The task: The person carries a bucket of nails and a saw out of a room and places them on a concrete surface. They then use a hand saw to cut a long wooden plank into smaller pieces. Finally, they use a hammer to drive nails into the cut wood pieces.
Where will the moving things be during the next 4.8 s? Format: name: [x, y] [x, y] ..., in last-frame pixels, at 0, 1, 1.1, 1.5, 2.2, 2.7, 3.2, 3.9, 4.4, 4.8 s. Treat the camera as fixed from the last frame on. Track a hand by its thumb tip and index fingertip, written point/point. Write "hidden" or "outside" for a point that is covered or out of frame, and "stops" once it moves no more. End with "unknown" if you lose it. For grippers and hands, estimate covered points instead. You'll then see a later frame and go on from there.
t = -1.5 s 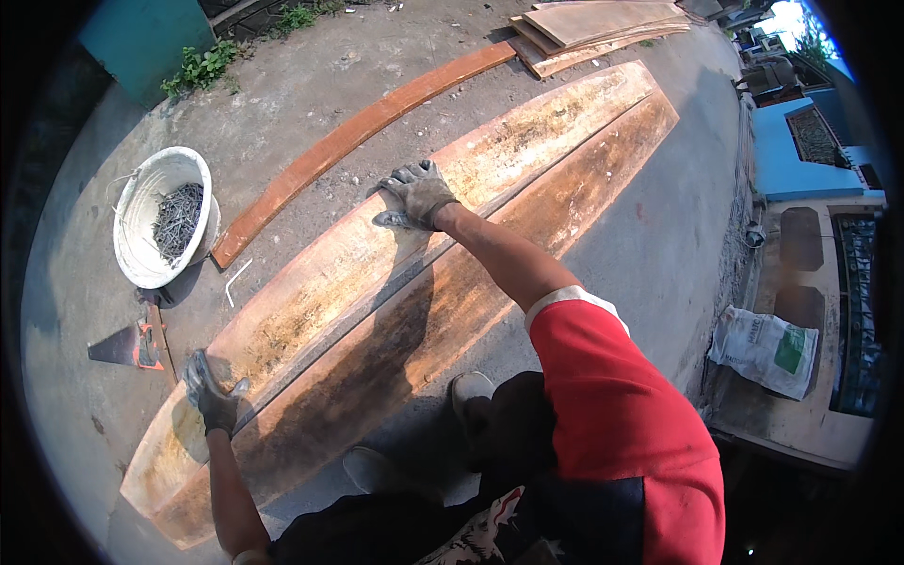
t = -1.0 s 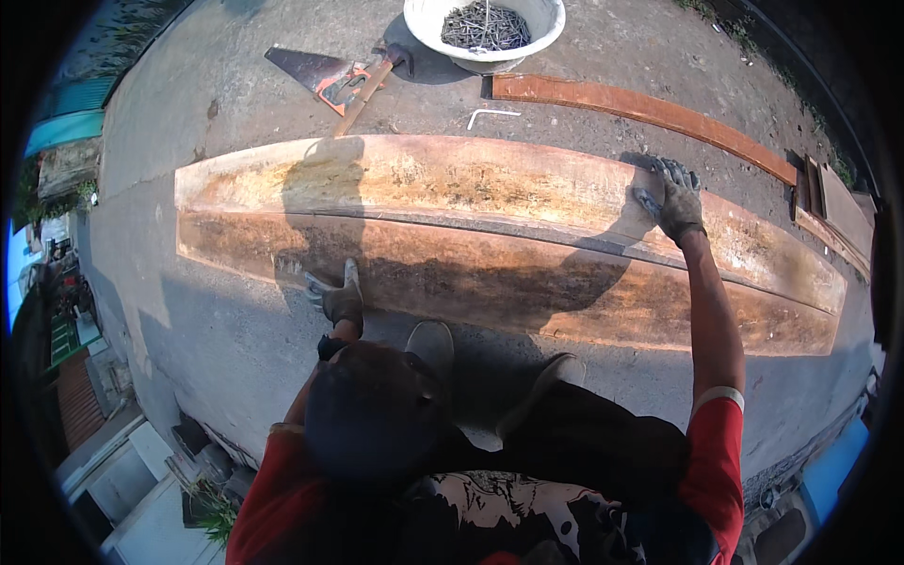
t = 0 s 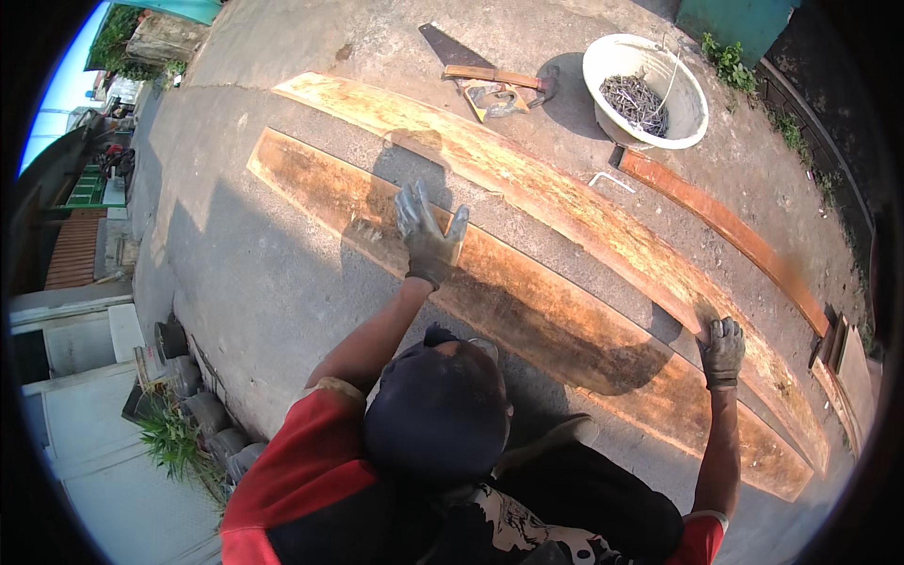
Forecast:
wide pale yellowish plank: [551, 195] [625, 273] [636, 278] [630, 284] [418, 160] stops
long narrow reddish wooden batten: [742, 233] [742, 233] [742, 233] [742, 233] [742, 233] [742, 233] [742, 233] [742, 233] [760, 252] [720, 202]
left hand: [466, 214]/[415, 182] [486, 188]/[487, 155] [489, 186]/[491, 150] [494, 191]/[493, 155] [408, 327]/[394, 281] [379, 288]/[376, 274] [514, 188]/[513, 177] [599, 170]/[586, 172] [569, 224]/[568, 200] [500, 303]/[518, 238]
right hand: [702, 338]/[714, 325] [658, 290]/[690, 258] [662, 303]/[693, 270] [662, 302]/[690, 280] [641, 401]/[669, 385] [677, 176]/[684, 185] [627, 128]/[635, 122] [692, 143]/[701, 138] [692, 246]/[686, 235] [575, 327]/[569, 238]

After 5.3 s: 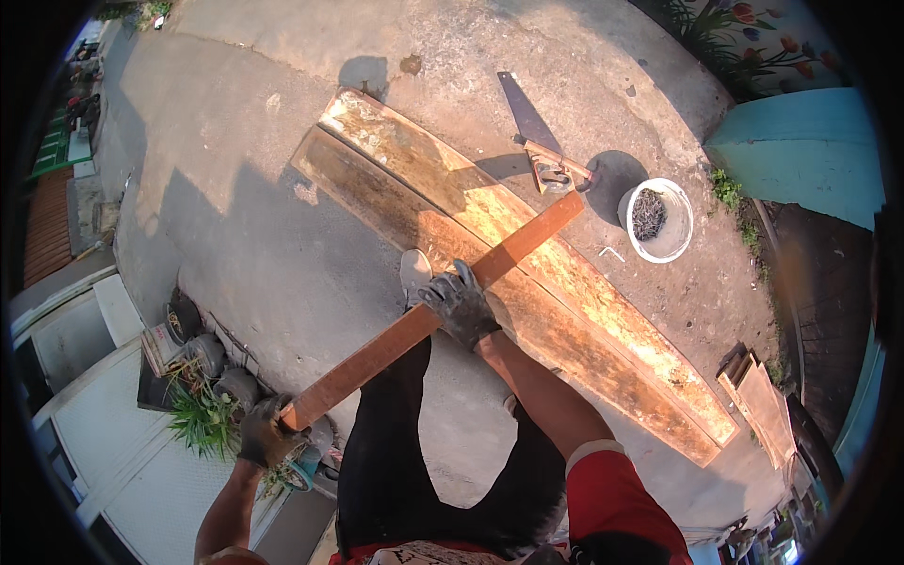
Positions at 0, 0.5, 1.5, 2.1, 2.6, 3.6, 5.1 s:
long narrow reddish wooden batten: [473, 278] [421, 133] [417, 140] [426, 133] [421, 136] [432, 113] [429, 118]
hand saw with orange handle: [535, 134] [535, 134] [514, 158] [493, 149] [474, 140] [477, 156] [442, 139]
left hand: [304, 430]/[291, 398] [389, 228]/[375, 210] [369, 227]/[368, 223] [365, 226]/[368, 221] [413, 233]/[400, 221] [418, 130]/[414, 142] [422, 129]/[417, 141]
right hand: [440, 300]/[427, 288] [543, 178]/[551, 175] [536, 206]/[540, 202] [517, 178]/[524, 170] [502, 164]/[500, 147] [499, 180]/[495, 161] [474, 164]/[469, 149]

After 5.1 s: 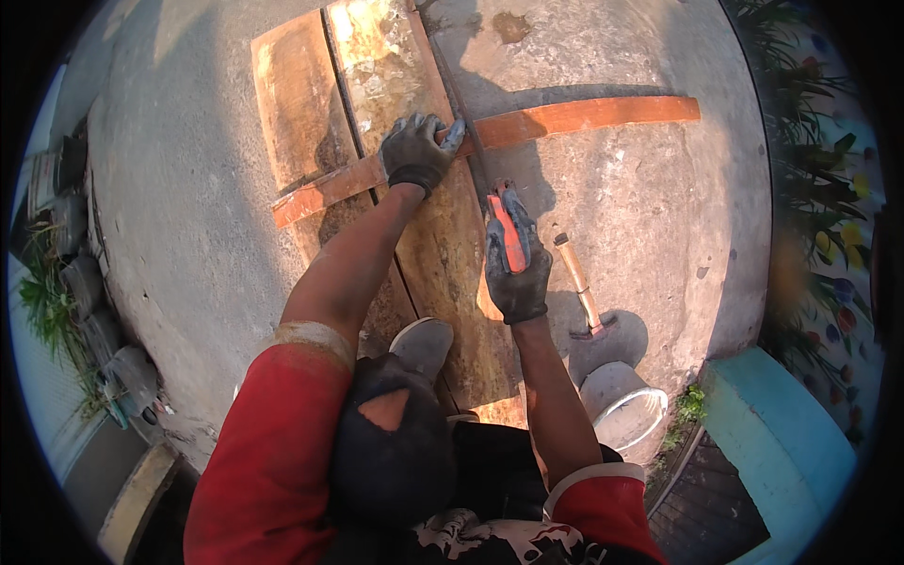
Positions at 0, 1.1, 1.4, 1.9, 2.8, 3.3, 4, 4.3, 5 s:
hand saw with orange handle: [480, 169] [504, 188] [501, 197] [503, 222] [498, 185] [492, 180] [517, 254] [497, 202] [505, 231]
left hand: [461, 129]/[439, 137] [459, 162]/[436, 126] [450, 161]/[436, 131] [452, 170]/[439, 140] [452, 163]/[440, 129] stops
right hand: [498, 249]/[508, 221] [517, 278]/[533, 244] [516, 284]/[528, 247] [511, 283]/[521, 248] [513, 285]/[521, 252] [510, 293]/[519, 257] [520, 301]/[533, 261] [515, 278]/[515, 248] [512, 289]/[528, 254]

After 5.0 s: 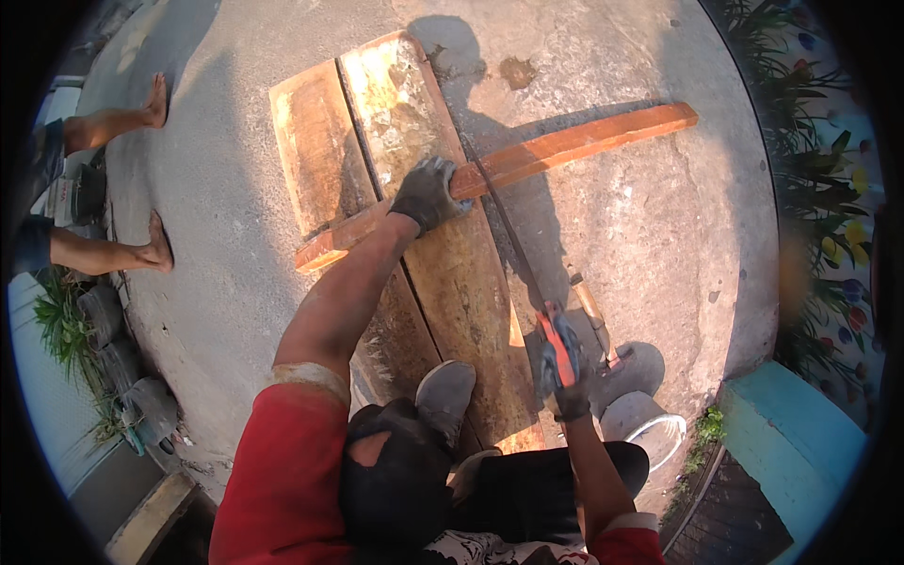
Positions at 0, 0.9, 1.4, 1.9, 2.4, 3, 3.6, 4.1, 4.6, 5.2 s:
long narrow reddish wooden batten: [501, 167] [523, 193] [528, 193] [523, 191] [531, 192] [518, 192] [529, 187] [533, 185] [524, 185] [524, 189]
hand saw with orange handle: [527, 275] [538, 326] [520, 231] [533, 330] [527, 252] [530, 323] [538, 318] [529, 226] [533, 317] [523, 306]
left hand: [470, 206]/[455, 178] [479, 217]/[476, 186] [481, 212]/[475, 183] [475, 215]/[471, 186] [483, 213]/[479, 185] [476, 211]/[474, 182] stops
right hand: [534, 331]/[548, 297] [546, 371]/[554, 336] [531, 326]/[539, 295] [533, 383]/[549, 345] [537, 346]/[545, 313] [535, 367]/[556, 329] [547, 369]/[543, 332] [540, 380]/[553, 336] [552, 391]/[545, 353] [530, 359]/[542, 326]

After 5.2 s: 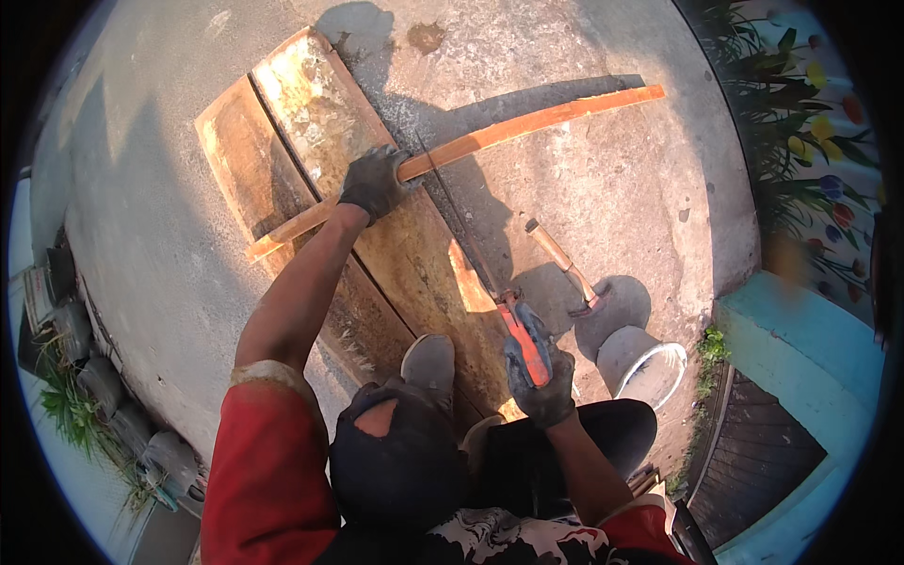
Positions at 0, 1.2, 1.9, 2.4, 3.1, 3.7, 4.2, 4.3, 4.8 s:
long narrow reddish wooden batten: [459, 147] [475, 143] [492, 146] [491, 146] [490, 147] [491, 156] [493, 185] [490, 176] [571, 159]
hand saw with orange handle: [477, 261] [469, 206] [523, 249] [527, 249] [496, 201] [492, 199] [509, 228] [519, 252] [546, 247]
left hand: [423, 176]/[410, 148] [436, 186]/[418, 146] [436, 180]/[428, 148] [429, 175]/[424, 146] [438, 186]/[427, 154] [439, 191]/[427, 155] [460, 215]/[457, 183] [458, 209]/[452, 179] [457, 227]/[448, 211]
right hand: [497, 314]/[502, 277] [503, 271]/[497, 223] [538, 294]/[534, 261] [551, 319]/[556, 279] [533, 286]/[532, 249] [528, 279]/[528, 236] [539, 308]/[544, 272] [553, 327]/[558, 292] [590, 325]/[576, 279]

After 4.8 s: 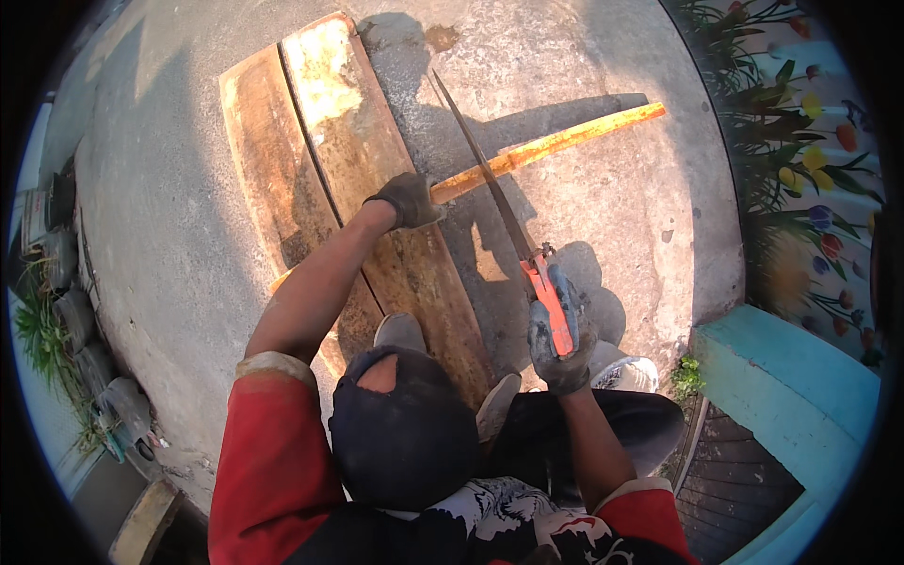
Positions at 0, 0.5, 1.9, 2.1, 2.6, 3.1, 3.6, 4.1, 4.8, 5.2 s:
long narrow reddish wooden batten: [544, 147] [544, 147] [381, 245] [366, 242] [367, 238] [370, 233] [376, 224] [380, 223] [376, 227] [370, 230]
short reddish wooden piece: [353, 237] [348, 216] [340, 204] stops
hand saw with orange handle: [511, 223] [536, 197] [599, 218] [594, 221] [568, 222] [552, 222] [531, 222] [564, 218] [565, 222] [556, 223]
left hand: [435, 212]/[430, 198] [427, 203]/[425, 164] [372, 259]/[371, 227] [361, 258]/[356, 225] [380, 244]/[381, 212] [393, 235]/[397, 203] [410, 225]/[417, 195] [400, 226]/[408, 196] [394, 232]/[401, 200] [393, 232]/[399, 202]
right hand: [548, 303]/[539, 260] [553, 271]/[568, 239] [624, 302]/[638, 269] [620, 301]/[632, 271] [594, 298]/[606, 266] [581, 298]/[593, 265] [566, 300]/[580, 266] [589, 295]/[602, 263] [590, 294]/[603, 262] [582, 295]/[593, 263]

